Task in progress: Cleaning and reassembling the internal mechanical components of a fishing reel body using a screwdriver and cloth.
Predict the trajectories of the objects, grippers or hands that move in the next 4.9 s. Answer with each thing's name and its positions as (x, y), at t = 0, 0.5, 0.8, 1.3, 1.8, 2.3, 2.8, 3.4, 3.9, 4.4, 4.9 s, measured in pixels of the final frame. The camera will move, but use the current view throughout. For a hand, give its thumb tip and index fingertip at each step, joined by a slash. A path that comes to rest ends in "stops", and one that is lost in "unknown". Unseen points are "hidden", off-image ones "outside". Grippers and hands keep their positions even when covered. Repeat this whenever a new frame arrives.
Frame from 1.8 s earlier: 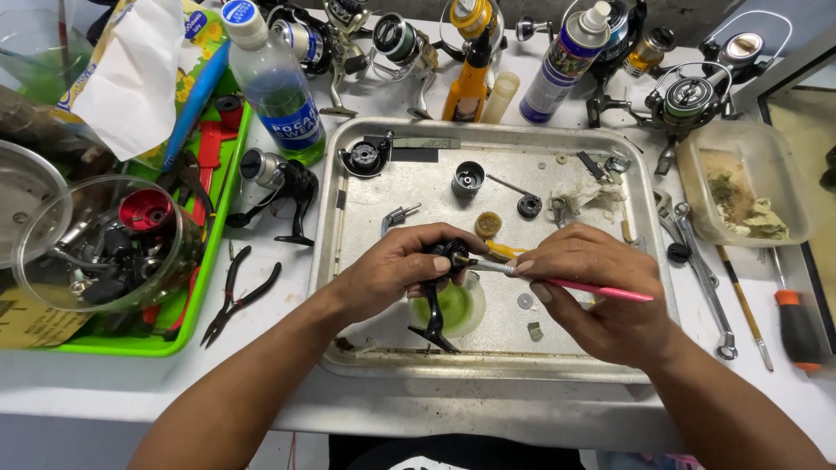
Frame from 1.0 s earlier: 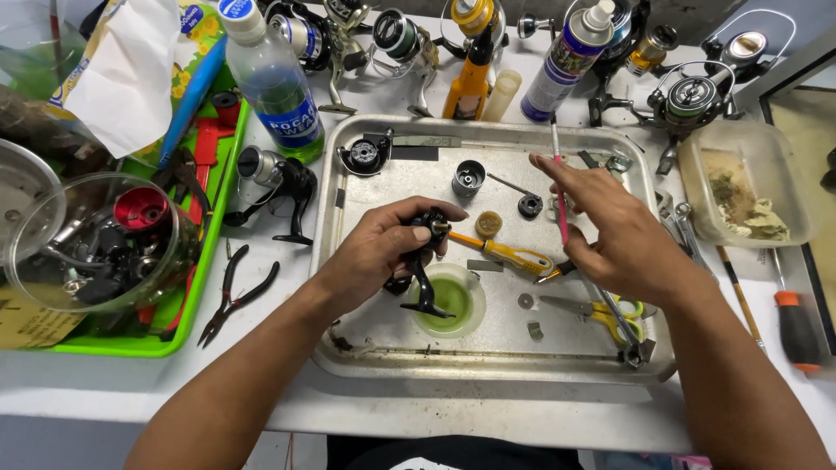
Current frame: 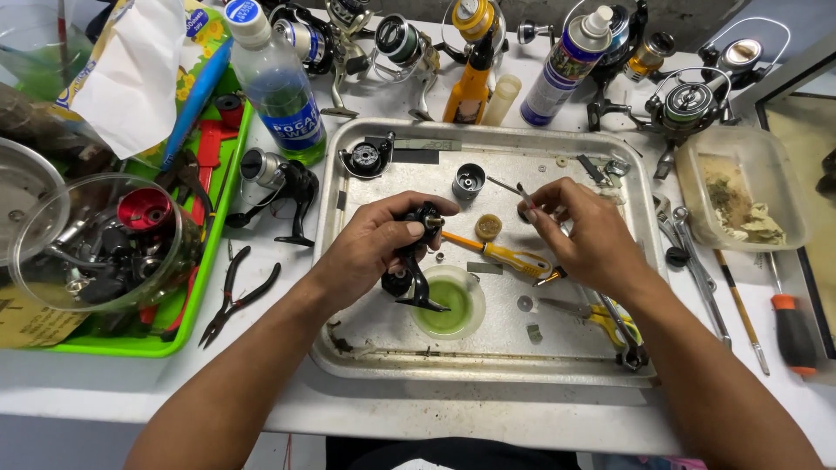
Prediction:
black fishing reel body: (418, 239) (419, 240) (419, 239) (423, 261) (448, 302) (444, 300) (445, 302) (445, 305) (443, 305) (445, 307) (444, 313)
pink-handled brush: (537, 209) (555, 178) (518, 168) (549, 132) (510, 207) (530, 230) (535, 238) (543, 238) (545, 232) (543, 230) (543, 244)
thin metal reel shaft: (506, 187) (506, 187) (498, 184) (518, 157) (478, 219) (474, 218) (479, 222) (481, 223) (480, 228) (481, 233) (481, 240)
left hand: (417, 229)/(453, 204) (419, 230)/(453, 210) (421, 230)/(449, 206) (423, 207)/(454, 216) (475, 256)/(481, 279) (469, 253)/(476, 277) (472, 258)/(485, 280) (473, 262)/(481, 286) (474, 268)/(472, 288) (479, 275)/(470, 295) (482, 282)/(470, 300)
right hand: (531, 219)/(535, 207) (554, 193)/(552, 185) (513, 190)/(521, 182) (521, 153)/(521, 154) (476, 225)/(471, 218) (535, 239)/(520, 210) (528, 245)/(514, 228) (529, 240)/(516, 227) (535, 235)/(521, 220) (537, 232)/(523, 220) (530, 247)/(514, 236)

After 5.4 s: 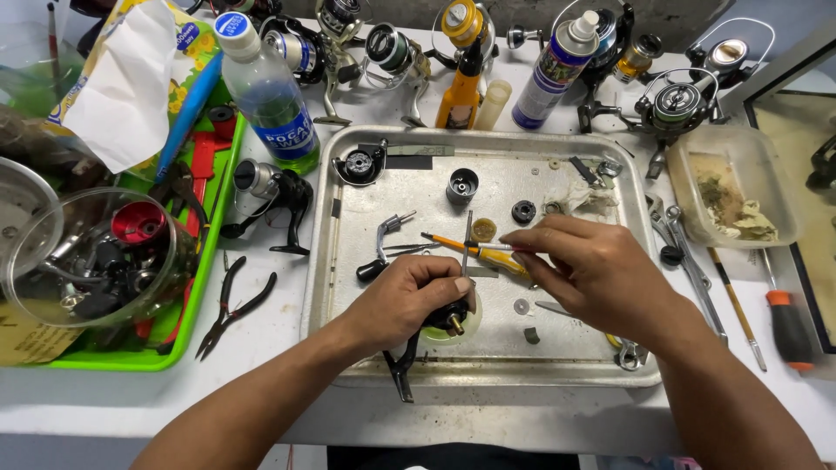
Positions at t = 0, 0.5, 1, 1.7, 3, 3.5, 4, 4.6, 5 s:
pink-handled brush: (533, 251) (534, 232) (532, 249) (533, 243) (546, 232) (545, 231) (535, 256) (540, 251) (581, 199)
left hand: (470, 283)/(468, 306) (467, 283)/(470, 308) (463, 281)/(473, 310) (464, 280)/(469, 310) (469, 275)/(466, 302) (470, 279)/(467, 305) (474, 283)/(459, 304) (478, 288)/(449, 306) (467, 276)/(447, 294)
right hand: (519, 255)/(504, 244) (526, 236)/(510, 224) (517, 252)/(503, 243) (520, 250)/(505, 239) (533, 243)/(527, 225) (531, 241)/(525, 224) (520, 267)/(511, 247) (525, 260)/(521, 243) (561, 207)/(558, 191)

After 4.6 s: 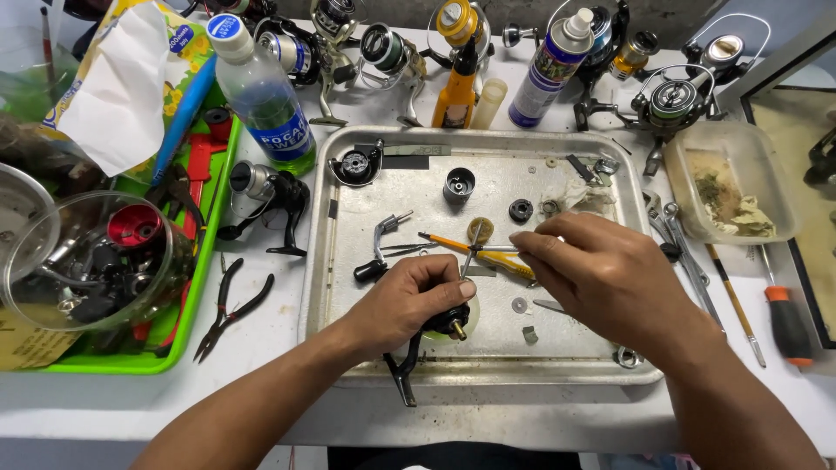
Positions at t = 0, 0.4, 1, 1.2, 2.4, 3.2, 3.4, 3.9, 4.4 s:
black fishing reel body: (440, 321) (435, 313) (433, 311) (432, 310) (437, 313) (448, 280) (458, 282) (463, 286) (465, 286)
pink-handled brush: (536, 251) (577, 197) (538, 232) (533, 236) (512, 246) stops
thin metal reel shaft: (472, 249) (465, 238) (463, 236) (463, 234) (465, 234) (559, 266) (541, 259) (526, 264) (527, 258)
left hand: (475, 288)/(447, 306) (464, 276)/(444, 295) (463, 270)/(449, 293) (465, 270)/(451, 294) (468, 270)/(464, 295) (445, 263)/(469, 251) (451, 274)/(471, 255) (455, 280)/(477, 260) (457, 282)/(476, 263)
right hand: (522, 259)/(518, 243) (558, 206)/(555, 190) (521, 228)/(519, 222) (523, 240)/(524, 233) (474, 273)/(460, 265) (566, 279)/(569, 259) (550, 271)/(550, 253) (539, 274)/(535, 254) (541, 268)/(539, 246)

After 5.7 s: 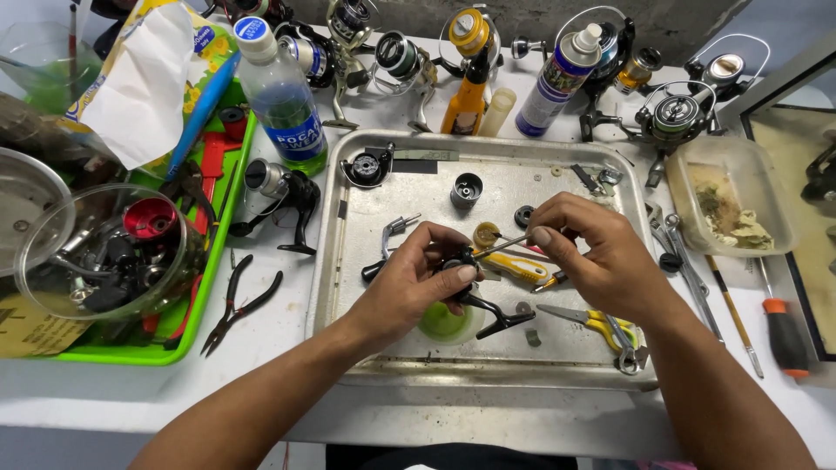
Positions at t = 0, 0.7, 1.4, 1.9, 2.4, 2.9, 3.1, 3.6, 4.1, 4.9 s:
black fishing reel body: (461, 277) (470, 264) (478, 268) (479, 268) (480, 269) (481, 273) (479, 278) stops
thin metal reel shaft: (503, 245) (511, 240) (514, 243) (516, 246) (516, 247) (518, 253) (518, 257) (512, 260) stops
left hand: (471, 276)/(469, 246) (463, 291)/(480, 228) (458, 281)/(483, 229) (461, 280)/(485, 228) (462, 279)/(486, 228) (461, 279)/(489, 228) (456, 287)/(489, 238) (453, 291)/(488, 245) (449, 294)/(485, 248) (446, 294)/(481, 252)
right hand: (533, 228)/(529, 242) (527, 223)/(534, 254) (526, 228)/(525, 254) (529, 238)/(518, 249) (528, 241)/(513, 246) (530, 245)/(516, 254) (529, 250)/(515, 255) (527, 253)/(512, 254) (525, 258)/(509, 257) (524, 258)/(508, 261)

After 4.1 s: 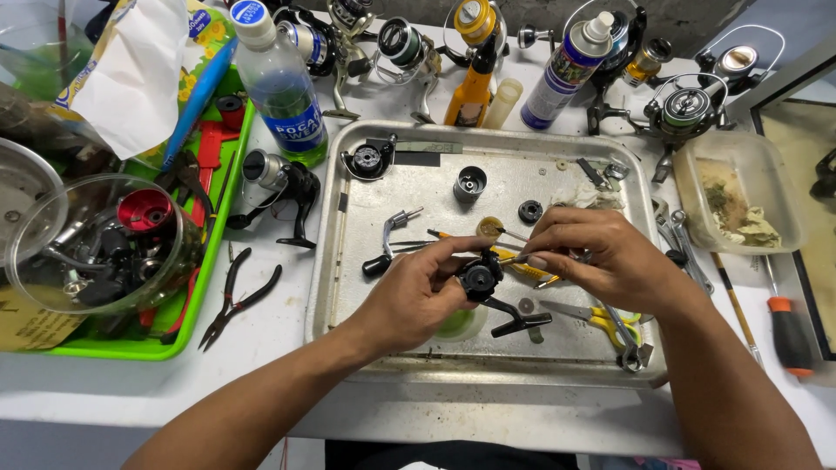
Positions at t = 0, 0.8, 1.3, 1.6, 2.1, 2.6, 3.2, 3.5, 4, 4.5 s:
black fishing reel body: (479, 278) (480, 279) (481, 273) (462, 242) (458, 267) (351, 174) (322, 160) (327, 162) (332, 169) (321, 160)
thin metal reel shaft: (516, 260) (517, 261) (524, 246) (487, 196) (445, 216) (304, 147) (273, 136) (276, 130) (280, 134) (271, 126)
left hand: (453, 290)/(490, 244) (449, 290)/(485, 248) (458, 284)/(492, 235) (439, 258)/(455, 203) (445, 229)/(483, 227) (308, 141)/(364, 123) (270, 130)/(326, 105) (280, 133)/(334, 108) (282, 140)/(340, 113) (270, 126)/(330, 101)
right hand: (531, 255)/(515, 253) (530, 255)/(513, 258) (533, 252)/(517, 219) (519, 258)/(508, 247) (517, 243)/(504, 201) (593, 183)/(561, 163) (590, 185)/(584, 168) (597, 179)/(600, 188) (584, 202)/(580, 200) (407, 264)/(382, 251)

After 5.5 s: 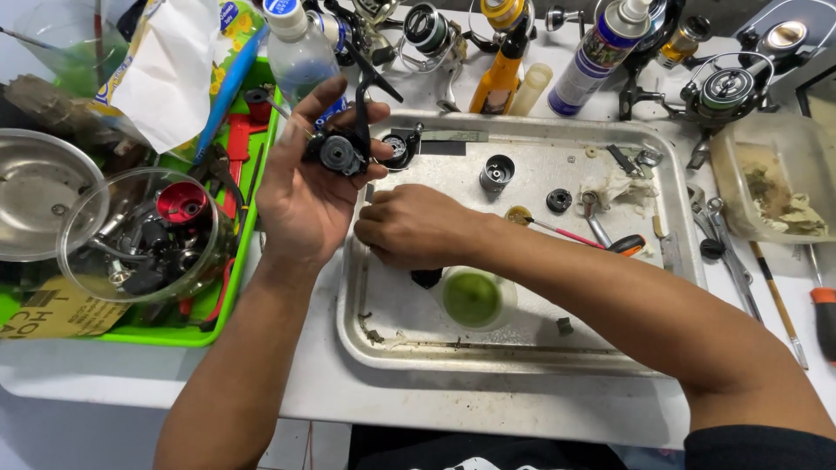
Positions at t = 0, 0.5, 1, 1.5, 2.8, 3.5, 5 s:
black fishing reel body: (340, 150) (443, 207) (469, 230) (471, 233) (484, 247) (489, 252) (430, 192)
thin metal reel shaft: (286, 116) (402, 169) (431, 199) (443, 207) (453, 217) (458, 218) (389, 158)
left hand: (296, 124)/(341, 85) (436, 222)/(456, 156) (462, 268)/(479, 183) (471, 284)/(482, 182) (487, 274)/(502, 192) (488, 280)/(506, 199) (442, 214)/(434, 137)
right hand: (367, 239)/(383, 239) (502, 234)/(512, 231) (483, 255)/(491, 246) (483, 254)/(486, 247) (494, 269)/(522, 248) (499, 282)/(545, 232) (613, 265)/(607, 240)

